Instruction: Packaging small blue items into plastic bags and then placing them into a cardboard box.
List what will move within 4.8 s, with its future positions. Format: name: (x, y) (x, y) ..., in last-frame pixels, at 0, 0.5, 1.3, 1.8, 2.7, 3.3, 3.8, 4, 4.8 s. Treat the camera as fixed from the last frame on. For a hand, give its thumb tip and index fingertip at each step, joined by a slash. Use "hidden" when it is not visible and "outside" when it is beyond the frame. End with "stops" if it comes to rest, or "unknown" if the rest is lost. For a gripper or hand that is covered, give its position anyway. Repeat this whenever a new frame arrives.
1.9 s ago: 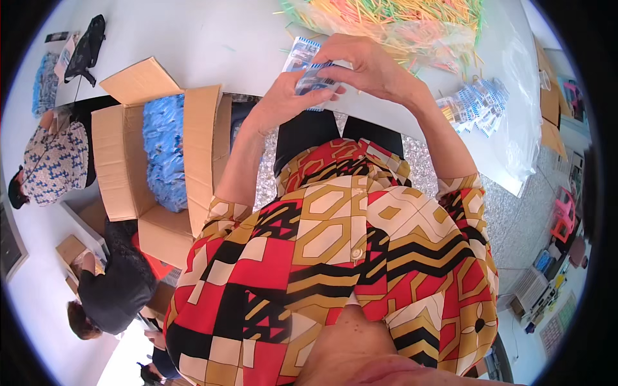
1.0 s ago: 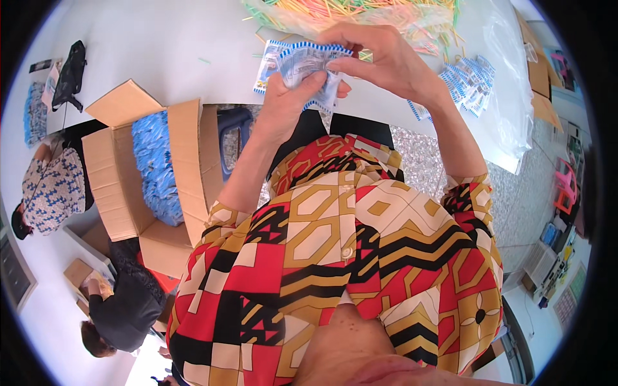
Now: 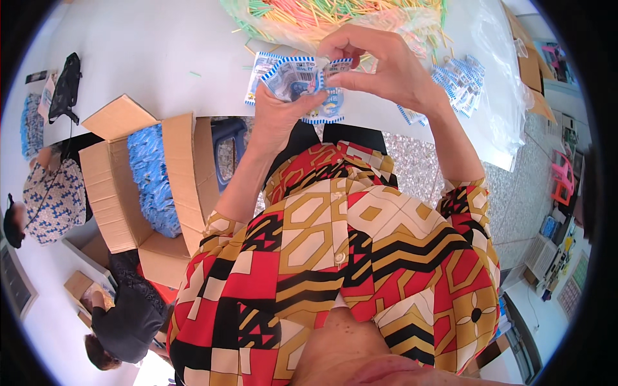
stack of blue-striped plastic bags: (291, 77) (297, 85) (297, 78) (303, 90) (303, 66) (300, 66) (301, 67) (302, 66) (311, 67)
blue-striped plastic bag: (329, 91) (336, 100) (331, 95) (335, 108) (340, 74) (336, 72) (338, 73) (339, 72) (348, 72)
bunch of colored candy sticks: hidden hidden hidden hidden hidden hidden hidden outside (419, 6)
left hand: (323, 94)/(317, 73) (333, 106)/(322, 83) (331, 100)/(321, 76) (332, 112)/(322, 88) (338, 83)/(327, 62) (333, 82)/(324, 63) (335, 84)/(325, 64) (336, 85)/(327, 64) (339, 85)/(332, 67)
right hand: (333, 83)/(325, 63) (343, 87)/(339, 79) (346, 94)/(341, 80) (348, 100)/(342, 88) (380, 9)/(375, 2) outside outside outside outside

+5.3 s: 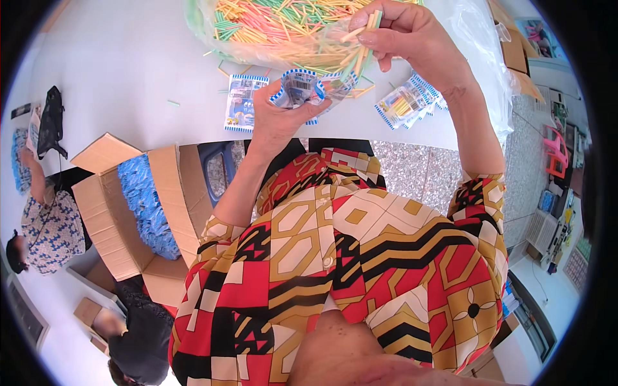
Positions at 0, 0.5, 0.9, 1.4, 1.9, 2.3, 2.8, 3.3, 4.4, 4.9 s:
stack of blue-striped plastic bags: (296, 88) (288, 76) (282, 75) (307, 82) (300, 76) (298, 77) (287, 75) (252, 75) (284, 87) (299, 83)
blue-striped plastic bag: (335, 89) (326, 83) (320, 79) (342, 79) (336, 78) (331, 75) (323, 73) (289, 70) (322, 81) (331, 83)
bunch of colored candy sticks: (364, 42) (339, 46) (339, 52) (341, 52) (337, 55) (331, 68) (322, 67) hidden hidden hidden
bunch of colored candy sticks: hidden hidden hidden hidden hidden hidden (336, 90) (336, 90) (349, 89) (391, 97)
left hand: (322, 102)/(315, 92) (322, 92)/(313, 75) (321, 90)/(310, 71) (322, 96)/(317, 82) (327, 90)/(322, 78) (316, 91)/(313, 78) (313, 86)/(307, 73) (289, 81)/(277, 65) (307, 98)/(302, 85) (321, 95)/(319, 82)
right hand: (380, 45)/(363, 36) (342, 43)/(338, 36) (355, 62)/(351, 51) (339, 50)/(336, 45) (338, 36)/(334, 26) (347, 46)/(341, 40) (333, 46)/(327, 33) (342, 99)/(348, 76) (355, 90)/(350, 84) (366, 63)/(366, 53)

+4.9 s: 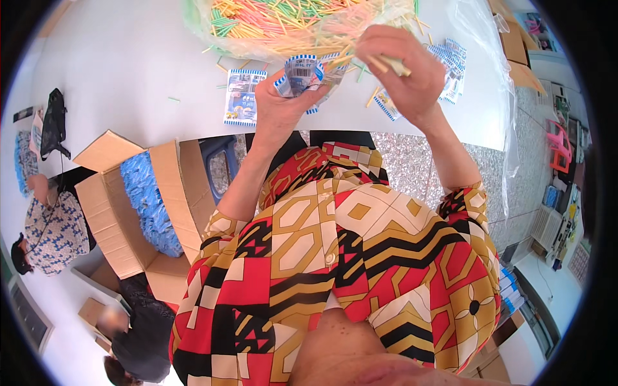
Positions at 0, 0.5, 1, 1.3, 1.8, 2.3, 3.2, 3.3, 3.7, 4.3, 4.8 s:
stack of blue-striped plastic bags: (299, 75) (295, 75) (284, 73) (306, 84) (286, 75) (295, 79) (275, 65) (280, 67) (293, 75) (311, 78) (313, 81)
blue-striped plastic bag: (331, 75) (321, 82) (311, 77) (336, 77) (319, 78) (329, 77) (353, 90) (354, 93) (357, 116) (392, 87) (403, 87)
bunch of colored candy sticks: (380, 64) (298, 87) (294, 83) (317, 64) (299, 66) (321, 67) hidden hidden hidden hidden hidden
left hand: (321, 87)/(319, 75) (320, 87)/(317, 77) (317, 86)/(312, 72) (314, 93)/(311, 85) (313, 88)/(310, 75) (320, 93)/(317, 80) (291, 66)/(300, 65) (293, 65)/(303, 66) (307, 75)/(318, 76) (326, 81)/(331, 76) (332, 91)/(331, 79)
right hand: (365, 54)/(364, 43) (353, 82)/(350, 71) (359, 78)/(358, 67) (355, 59)/(349, 50) (349, 63)/(343, 54) (362, 43)/(339, 26) (369, 96)/(365, 89) (371, 104)/(368, 97) (372, 107)/(369, 103) (410, 86)/(415, 78) (342, 85)/(347, 67)

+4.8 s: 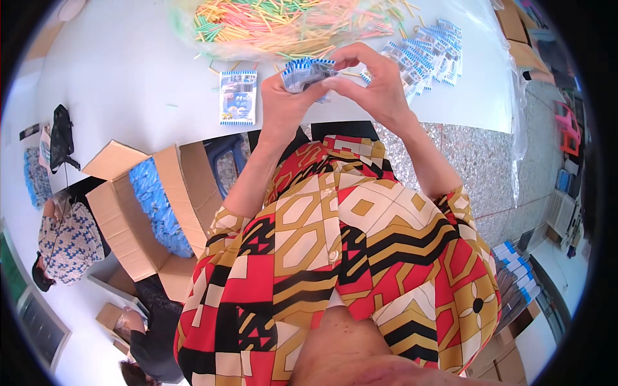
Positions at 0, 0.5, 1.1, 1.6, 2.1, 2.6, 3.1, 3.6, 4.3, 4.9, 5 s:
stack of blue-striped plastic bags: (305, 74) (293, 76) (289, 74) (291, 85) (277, 69) (275, 76) (276, 76) (270, 76) (265, 78) (277, 79) (277, 79)
blue-striped plastic bag: (323, 77) (318, 87) (314, 90) (316, 100) (303, 83) (303, 86) (304, 87) (299, 88) (299, 87) (310, 88) (310, 88)
bunch of colored candy sticks: hidden hidden hidden hidden hidden hidden outside outside (351, 52) (334, 42) (336, 41)
left hand: (325, 83)/(323, 71) (315, 88)/(317, 78) (310, 86)/(310, 74) (317, 98)/(316, 81) (307, 81)/(300, 64) (304, 89)/(292, 67) (305, 90)/(294, 67) (301, 92)/(288, 69) (298, 88)/(288, 65) (309, 93)/(300, 69) (310, 92)/(300, 69)
right hand: (335, 76)/(337, 57) (329, 68)/(327, 55) (332, 86)/(325, 72) (327, 92)/(325, 82) (315, 51)/(313, 47) outside outside outside (346, 58)/(345, 52) (335, 41)/(327, 37) (335, 41)/(329, 37)

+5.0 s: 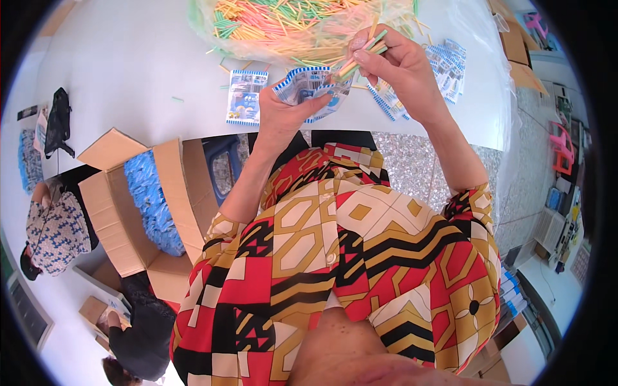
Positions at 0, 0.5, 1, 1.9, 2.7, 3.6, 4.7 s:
stack of blue-striped plastic bags: (297, 84) (299, 80) (298, 80) (279, 78) (286, 79) (298, 83) (288, 81)
blue-striped plastic bag: (328, 96) (328, 97) (323, 95) (311, 89) (313, 95) (324, 99) (309, 98)
bunch of colored candy sticks: (361, 55) (345, 66) (341, 64) (324, 64) (332, 63) hidden hidden
bunch of colored candy sticks: hidden hidden hidden hidden (341, 79) (363, 62) (333, 66)
left hand: (328, 100)/(321, 77) (328, 94)/(327, 79) (329, 95)/(326, 76) (310, 91)/(303, 69) (316, 92)/(309, 72) (320, 96)/(320, 79) (323, 96)/(319, 73)
right hand: (360, 55)/(354, 50) (344, 68)/(339, 66) (350, 54)/(327, 53) (356, 73)/(360, 68) (356, 95)/(347, 84) (360, 71)/(354, 63) (361, 45)/(339, 38)

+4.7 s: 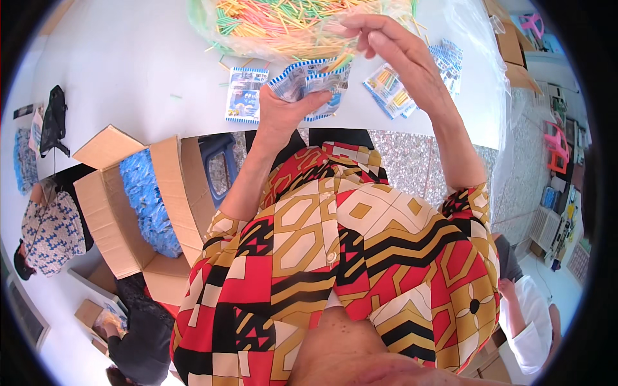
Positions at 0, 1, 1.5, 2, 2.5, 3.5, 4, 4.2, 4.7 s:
stack of blue-striped plastic bags: (293, 79) (288, 77) (311, 83) (304, 82) (288, 81) (287, 85) stops
blue-striped plastic bag: (326, 92) (367, 93) (401, 88) stops
blue-striped plastic bag: hidden hidden hidden (332, 101) (326, 92) (315, 96) stops
left hand: (327, 94)/(324, 72) (300, 72)/(309, 68) (327, 88)/(325, 76) (330, 96)/(328, 79) (316, 96)/(311, 80) (316, 100)/(307, 79) (314, 104)/(302, 81) stops
right hand: (367, 44)/(345, 37) (379, 89)/(378, 82) (407, 82)/(410, 66) (340, 81)/(340, 70) (337, 80)/(333, 58) (363, 17)/(359, 11) outside stops

